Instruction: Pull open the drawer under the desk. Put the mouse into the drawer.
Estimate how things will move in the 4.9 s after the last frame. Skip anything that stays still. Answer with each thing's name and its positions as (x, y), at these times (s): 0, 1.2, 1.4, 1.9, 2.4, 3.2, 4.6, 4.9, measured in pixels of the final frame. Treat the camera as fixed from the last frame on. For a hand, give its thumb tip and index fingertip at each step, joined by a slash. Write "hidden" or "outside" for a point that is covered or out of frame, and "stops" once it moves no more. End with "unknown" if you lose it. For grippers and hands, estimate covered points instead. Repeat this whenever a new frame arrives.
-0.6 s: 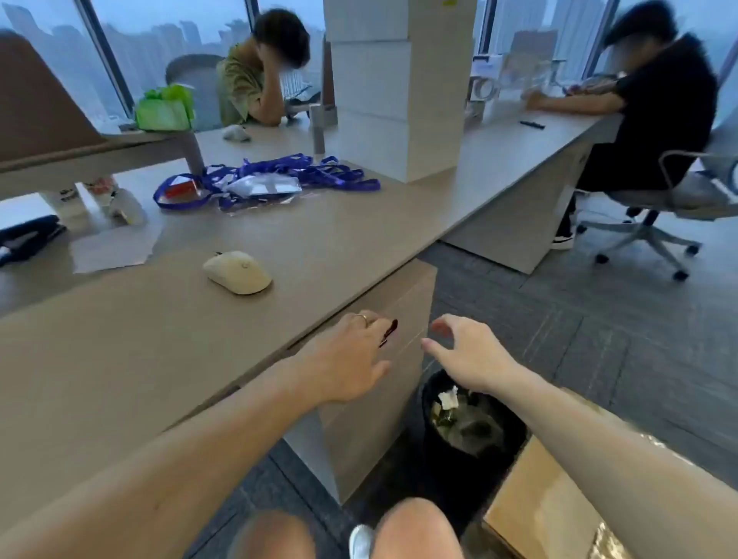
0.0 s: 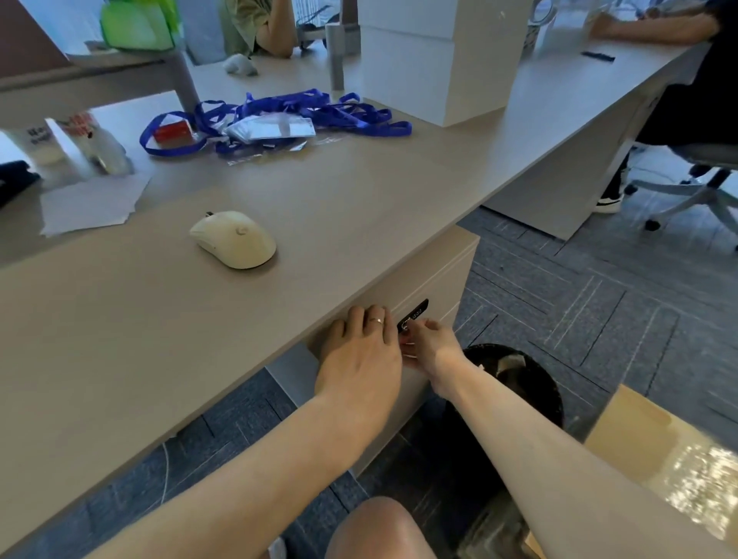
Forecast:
light wooden drawer: (413, 315) (524, 418) (522, 414) (517, 432) stops
white computer mouse: (234, 240) (234, 240) (234, 240) (234, 240) (205, 233) (509, 300) (458, 360) (459, 370)
left hand: (377, 349)/(383, 297) (442, 403)/(387, 311) (438, 403)/(386, 309) (215, 286)/(194, 241) (193, 309)/(183, 266) (321, 350)/(315, 296) (475, 436)/(434, 328) (475, 436)/(434, 328)
right hand: (409, 324)/(405, 329) (560, 436)/(541, 446) (556, 435)/(536, 444) (374, 262)/(396, 225) (193, 258)/(204, 205) (498, 321)/(511, 257) (476, 388)/(459, 338) (475, 396)/(458, 349)

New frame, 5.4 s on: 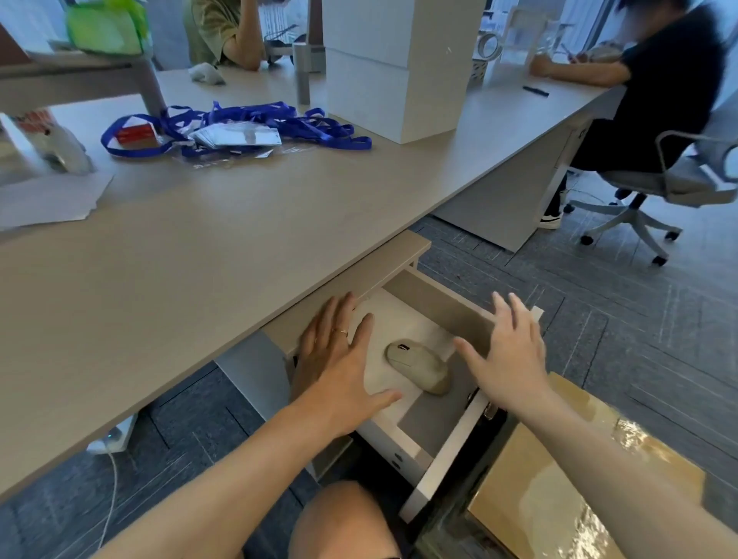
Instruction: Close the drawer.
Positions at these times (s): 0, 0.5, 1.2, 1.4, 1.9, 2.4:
light wooden drawer: (473, 415) (457, 389) (408, 341) (402, 330) (380, 313) (378, 311)
left hand: (408, 387)/(373, 306) (434, 407)/(352, 301) (372, 363)/(342, 299) (354, 357)/(340, 306) (313, 358)/(338, 309) (311, 365)/(338, 313)
right hand: (457, 337)/(499, 293) (469, 342)/(480, 344) (403, 317)/(414, 311) (392, 316)/(404, 309) (363, 315)/(386, 297) (353, 322)/(384, 298)

